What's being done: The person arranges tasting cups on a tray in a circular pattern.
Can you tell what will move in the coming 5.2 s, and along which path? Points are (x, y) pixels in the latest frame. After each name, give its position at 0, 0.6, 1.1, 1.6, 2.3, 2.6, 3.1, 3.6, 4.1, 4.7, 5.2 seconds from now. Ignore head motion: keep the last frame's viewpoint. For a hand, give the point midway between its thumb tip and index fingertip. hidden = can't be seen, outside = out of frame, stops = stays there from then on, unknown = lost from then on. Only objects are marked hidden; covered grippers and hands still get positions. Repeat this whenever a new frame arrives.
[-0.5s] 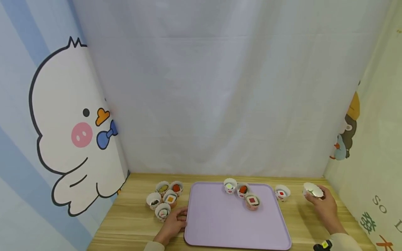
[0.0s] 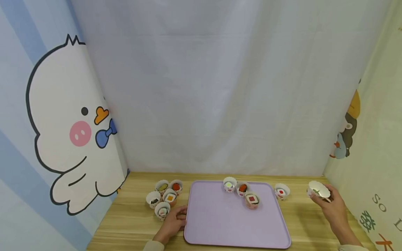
white cup with green garnish: (318, 190) (310, 192) (284, 201) (267, 206) (255, 212) (253, 214) (250, 212) stops
right hand: (307, 185) (299, 187) (275, 195) (259, 200) (249, 207) (246, 209) (248, 208) (252, 203) (257, 193) (270, 182) (282, 174)

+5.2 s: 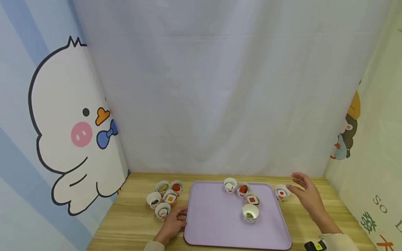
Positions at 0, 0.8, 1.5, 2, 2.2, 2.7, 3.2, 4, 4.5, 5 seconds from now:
white cup with red-centered sushi: (282, 192) (282, 192) (282, 192) (283, 192) (282, 192) (283, 192) (293, 190) (295, 194) (289, 201) (274, 214)
right hand: (282, 175) (280, 178) (275, 185) (274, 187) (273, 188) (275, 188) (283, 185) (284, 188) (278, 195) (264, 207)

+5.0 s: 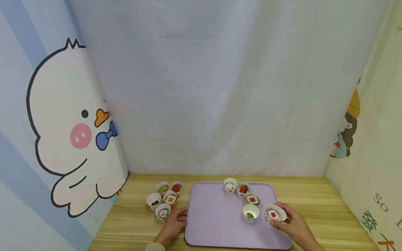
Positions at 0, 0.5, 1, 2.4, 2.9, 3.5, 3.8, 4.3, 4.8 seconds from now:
white cup with red-centered sushi: (274, 214) (263, 221) (256, 228) (242, 226) stops
right hand: (265, 207) (254, 215) (248, 221) (243, 221) (245, 219) (260, 208) (271, 205) (276, 206) (275, 206)

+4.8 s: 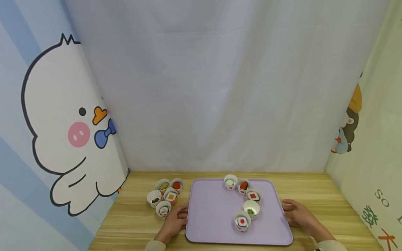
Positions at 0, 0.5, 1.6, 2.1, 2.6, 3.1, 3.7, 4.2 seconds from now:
left hand: (187, 208) (187, 208) (186, 205) (165, 198) (157, 204) (163, 205) stops

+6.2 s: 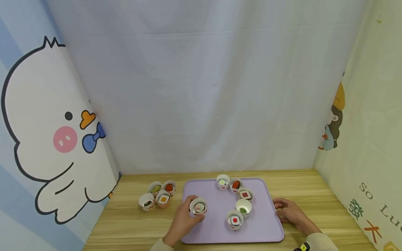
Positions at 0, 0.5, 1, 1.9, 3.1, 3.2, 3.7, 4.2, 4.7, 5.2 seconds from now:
white cup with pink and green sushi: (199, 207) (208, 208) (213, 208) (218, 212) (218, 216) stops
left hand: (200, 203) (208, 203) (212, 204) (216, 208) (214, 209) (212, 207) (197, 200) (180, 194) (159, 190) (145, 190)

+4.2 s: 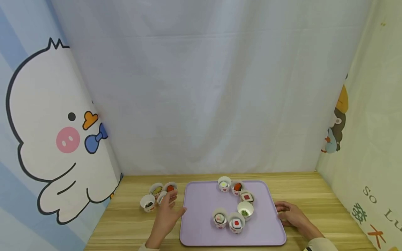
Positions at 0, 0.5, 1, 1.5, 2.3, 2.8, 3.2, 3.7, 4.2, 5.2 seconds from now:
white cup with dark garnish: (148, 203) (148, 203) (148, 203) (148, 203) (148, 202) (146, 203) (142, 200) (149, 194) (169, 192) (200, 202)
left hand: (181, 195) (160, 191) (147, 191) (147, 195) (150, 197) (149, 197) (145, 195) (152, 188) (171, 186) (201, 197)

